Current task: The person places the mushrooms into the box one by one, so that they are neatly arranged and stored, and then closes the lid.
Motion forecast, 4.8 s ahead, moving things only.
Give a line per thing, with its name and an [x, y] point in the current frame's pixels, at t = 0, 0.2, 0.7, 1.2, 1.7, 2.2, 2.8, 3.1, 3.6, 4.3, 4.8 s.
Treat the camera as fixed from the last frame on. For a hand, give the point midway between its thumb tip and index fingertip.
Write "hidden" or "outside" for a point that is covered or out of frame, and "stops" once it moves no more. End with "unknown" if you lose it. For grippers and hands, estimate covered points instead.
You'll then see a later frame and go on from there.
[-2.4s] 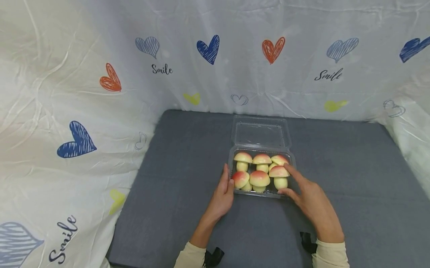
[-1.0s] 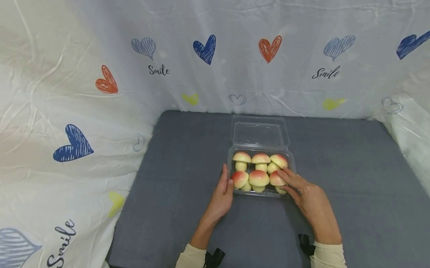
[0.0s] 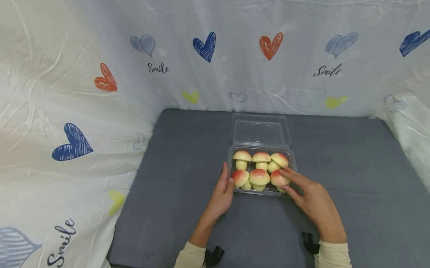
left hand: [228, 171] [227, 170] [223, 163] [216, 147] [221, 140] [224, 139] [228, 137] unknown
right hand: [281, 181] [284, 177] [295, 160] [304, 147] [296, 138] [291, 137] [289, 136] [288, 135] [287, 133] [289, 128] [293, 124]

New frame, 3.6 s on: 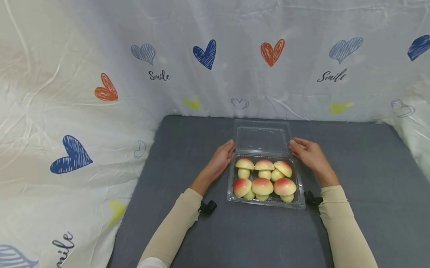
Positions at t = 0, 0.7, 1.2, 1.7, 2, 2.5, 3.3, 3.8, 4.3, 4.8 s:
clear plastic box with hinged lid: [264, 164] [264, 160] [265, 156] [266, 155] [265, 157] [266, 161] [268, 169] [269, 175] stops
left hand: [231, 142] [231, 139] [230, 135] [229, 132] [229, 131] [228, 127] [227, 137] [229, 147] [229, 152] [233, 162]
right hand: [291, 140] [293, 135] [296, 131] [299, 128] [301, 127] [306, 127] [314, 143] [313, 158] [313, 166] [315, 170]

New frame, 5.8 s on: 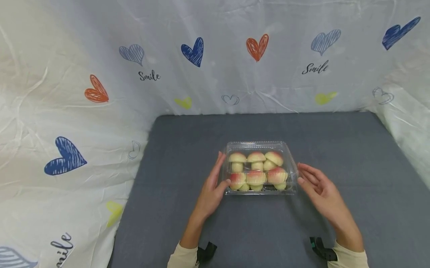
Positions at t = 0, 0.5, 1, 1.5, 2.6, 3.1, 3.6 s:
left hand: [226, 168] [221, 173] [223, 178] [225, 189] stops
right hand: [298, 172] [296, 178] [292, 182] [292, 188] [290, 192] stops

